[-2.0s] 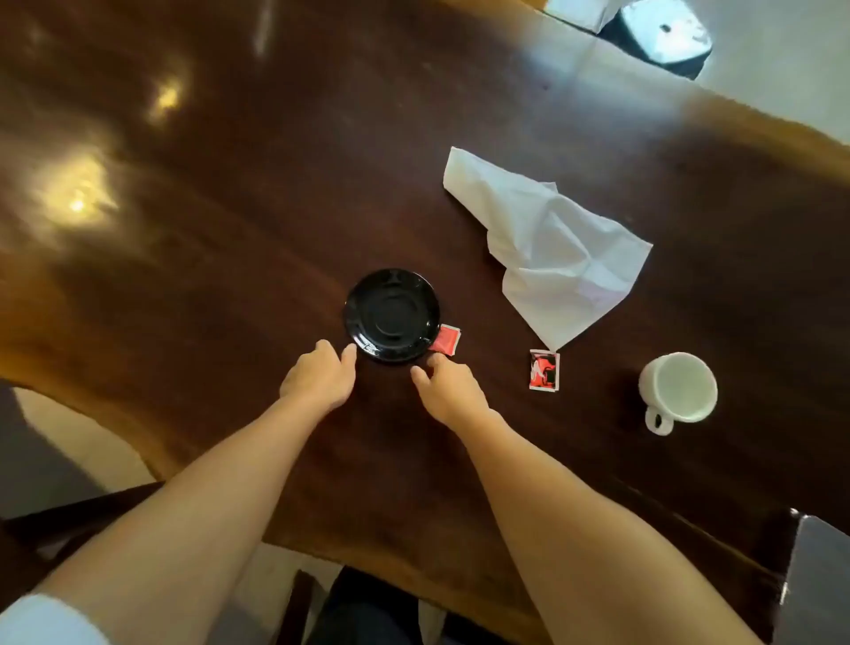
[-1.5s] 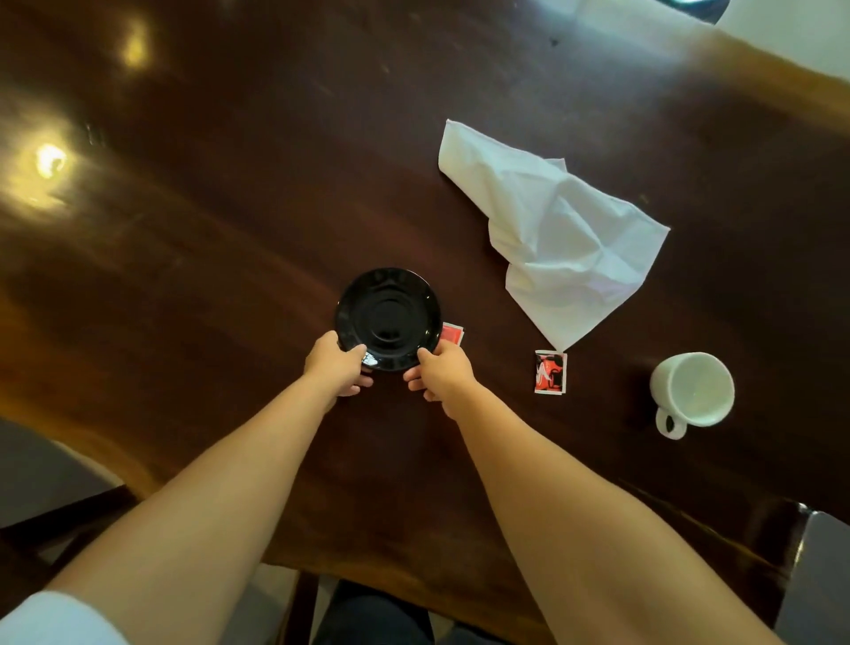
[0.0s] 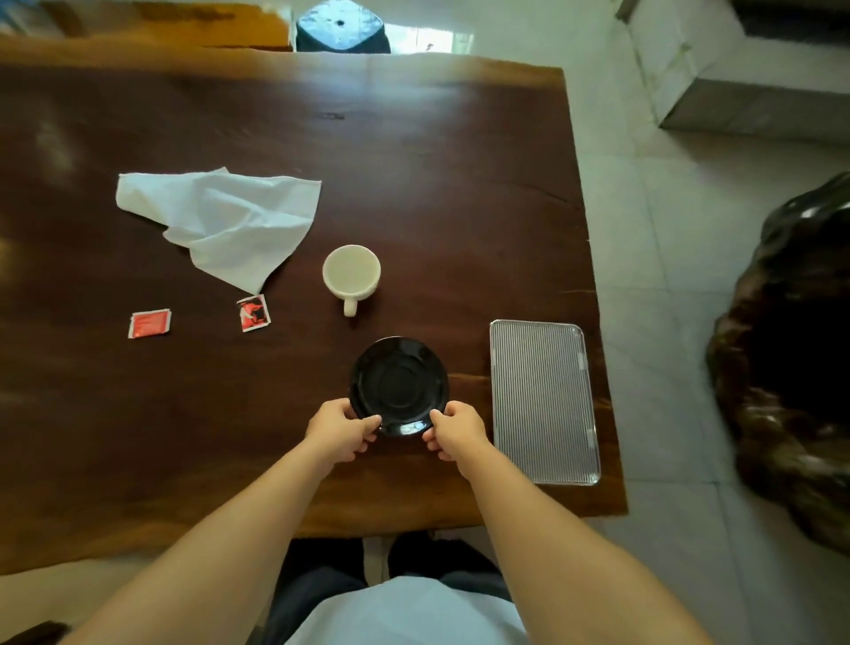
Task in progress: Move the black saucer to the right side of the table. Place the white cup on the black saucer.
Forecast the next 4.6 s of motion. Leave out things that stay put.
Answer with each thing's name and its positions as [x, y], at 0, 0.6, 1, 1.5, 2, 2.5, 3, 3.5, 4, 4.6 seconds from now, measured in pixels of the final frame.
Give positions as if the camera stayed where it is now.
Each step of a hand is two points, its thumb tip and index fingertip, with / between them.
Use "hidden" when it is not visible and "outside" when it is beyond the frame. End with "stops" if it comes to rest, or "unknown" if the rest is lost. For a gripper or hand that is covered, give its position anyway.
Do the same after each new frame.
black saucer: [400, 386] [428, 398] [435, 397] stops
white cup: [352, 274] [352, 274] [352, 274] [352, 274] [352, 274] [352, 274] [352, 274] [352, 274] [352, 272] [358, 295]
left hand: [378, 415]/[372, 415] [405, 426]/[394, 437] [411, 423]/[403, 431] [415, 421]/[406, 427] [417, 421]/[408, 426] [409, 415]/[400, 417] [326, 386]/[321, 387] [303, 340]/[301, 339] [324, 298]/[316, 262] [354, 320]/[342, 279]
right hand: [434, 411]/[432, 417] [464, 420]/[465, 425] [470, 423]/[470, 426] [473, 420]/[472, 430] [479, 419]/[475, 427] [484, 411]/[483, 416] [422, 364]/[412, 368] [391, 335]/[387, 331] [366, 307]/[379, 276] [360, 322]/[381, 299]

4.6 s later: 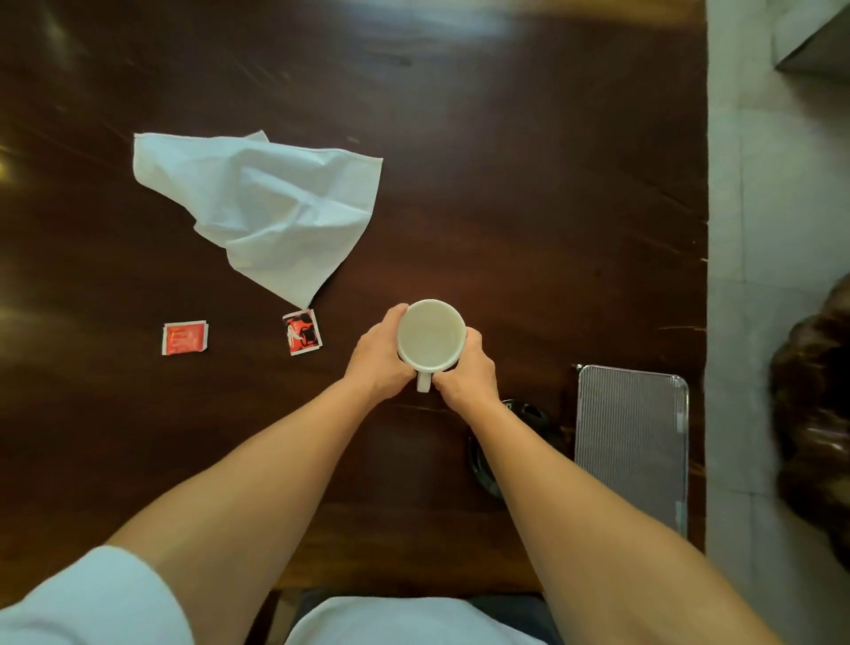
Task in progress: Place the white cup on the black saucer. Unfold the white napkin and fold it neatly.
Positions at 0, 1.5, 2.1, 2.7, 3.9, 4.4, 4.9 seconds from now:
white cup: [432, 336] [535, 452] [530, 453] stops
left hand: [423, 364]/[410, 308] [527, 481]/[508, 427] [513, 485]/[496, 424] [510, 494]/[487, 416] [461, 513]/[457, 498] [347, 463]/[348, 452] [274, 333]/[278, 331]
right hand: [430, 366]/[454, 333] [535, 480]/[547, 438] [537, 488]/[550, 436] [536, 489]/[547, 438] [504, 492]/[512, 500] [400, 447]/[409, 453] [313, 326]/[322, 322]

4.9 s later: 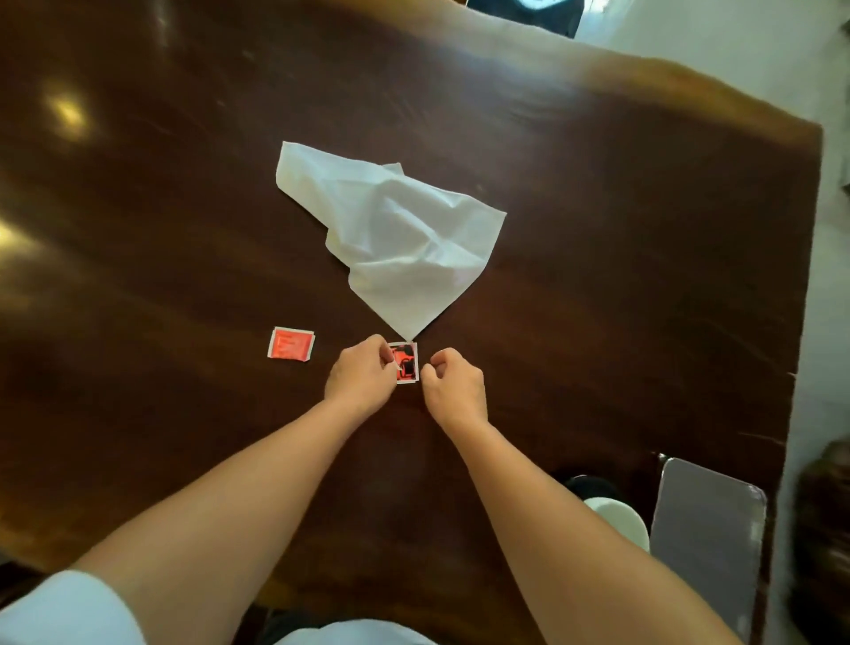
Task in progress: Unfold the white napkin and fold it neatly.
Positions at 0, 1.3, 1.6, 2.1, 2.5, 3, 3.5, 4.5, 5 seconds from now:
white cloth napkin: [396, 237] [404, 299] [401, 332] [442, 346] [453, 359] [459, 425] [428, 451] [372, 492] [376, 503]
left hand: [388, 362]/[390, 361] [457, 380]/[437, 386] [407, 363]/[386, 367] [372, 365]/[393, 315] [264, 397]/[416, 352] [450, 370]/[425, 412] [430, 538]/[404, 537] outside/[193, 641] [202, 529]/[216, 542]
right hand: [428, 364]/[431, 360] [472, 356]/[460, 346] [451, 346]/[439, 331] [716, 354]/[717, 356] [738, 379]/[713, 413] [716, 536]/[703, 334] [677, 432]/[724, 543] [551, 608]/[552, 609] [502, 497]/[506, 505]

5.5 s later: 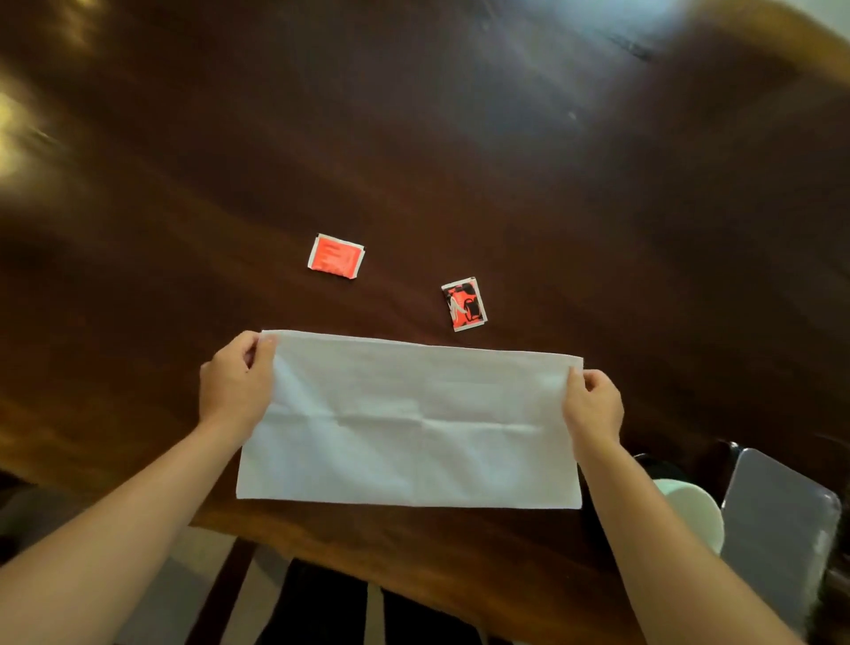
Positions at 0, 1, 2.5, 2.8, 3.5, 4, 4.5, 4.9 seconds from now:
white cloth napkin: [416, 422] [423, 430] [372, 414] [377, 416] [365, 432] [246, 422] [274, 405] [277, 405]
left hand: [267, 331]/[272, 363] [255, 469]/[248, 478] [321, 391]/[318, 331] [323, 391]/[317, 330] [234, 501]/[240, 418] [219, 521]/[213, 451] [186, 431]/[182, 422] [160, 436]/[161, 432]
right hand: [578, 368]/[565, 388] [568, 473]/[582, 452] [362, 415]/[386, 369] [488, 445]/[521, 410] [515, 495]/[512, 496] [66, 487]/[93, 467] [259, 523]/[258, 528] [300, 553]/[296, 552]

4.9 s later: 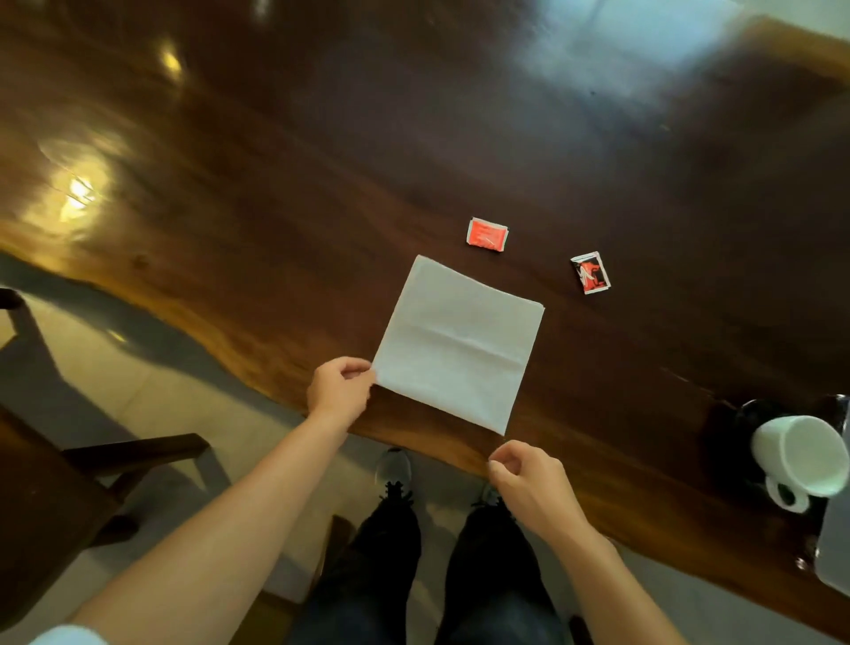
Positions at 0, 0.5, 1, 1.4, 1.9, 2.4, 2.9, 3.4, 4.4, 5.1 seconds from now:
white cloth napkin: [461, 343] [459, 343] [463, 338] [470, 328] [466, 341] [469, 357] [466, 355] [463, 354] [477, 371] [546, 359]
left hand: [373, 365]/[372, 363] [376, 372]/[366, 367] [443, 359]/[445, 314] [436, 298]/[437, 268] [430, 283]/[446, 279] [407, 370]/[413, 367] [456, 359]/[465, 319] [446, 347]/[440, 301] [457, 344]/[436, 326] [515, 264]/[548, 300]
right hand: [490, 457]/[486, 458] [485, 440]/[481, 439] [445, 362]/[460, 322] [516, 313]/[523, 300] [526, 314]/[520, 317] [529, 409]/[509, 379] [454, 358]/[467, 323] [484, 358]/[506, 321] [547, 340]/[550, 353] [516, 348]/[506, 351]

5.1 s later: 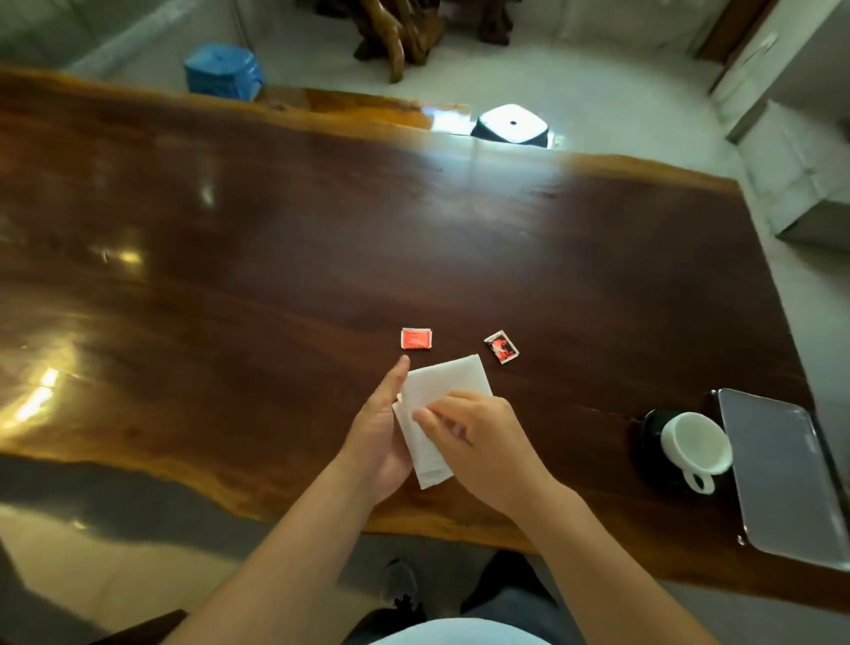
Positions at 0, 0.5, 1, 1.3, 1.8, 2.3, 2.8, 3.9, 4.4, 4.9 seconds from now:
white cloth napkin: [444, 415] [473, 431] [464, 399] [480, 390] [478, 417] [489, 451] [489, 456] [824, 438] outside [829, 434]
left hand: [409, 362]/[441, 378] [474, 372]/[491, 378] [488, 369]/[467, 351] [502, 366]/[454, 349] [465, 364]/[467, 365] [451, 368]/[473, 414] [443, 369]/[461, 400] [836, 368]/[807, 373] outside/[840, 391] [820, 436]/[812, 430]
right hand: [417, 412]/[418, 416] [483, 376]/[475, 355] [493, 356]/[483, 354] [493, 342]/[485, 344] [514, 363]/[500, 369] [543, 360]/[522, 383] [529, 370]/[504, 389] outside/[839, 401] outside outside/[839, 436]

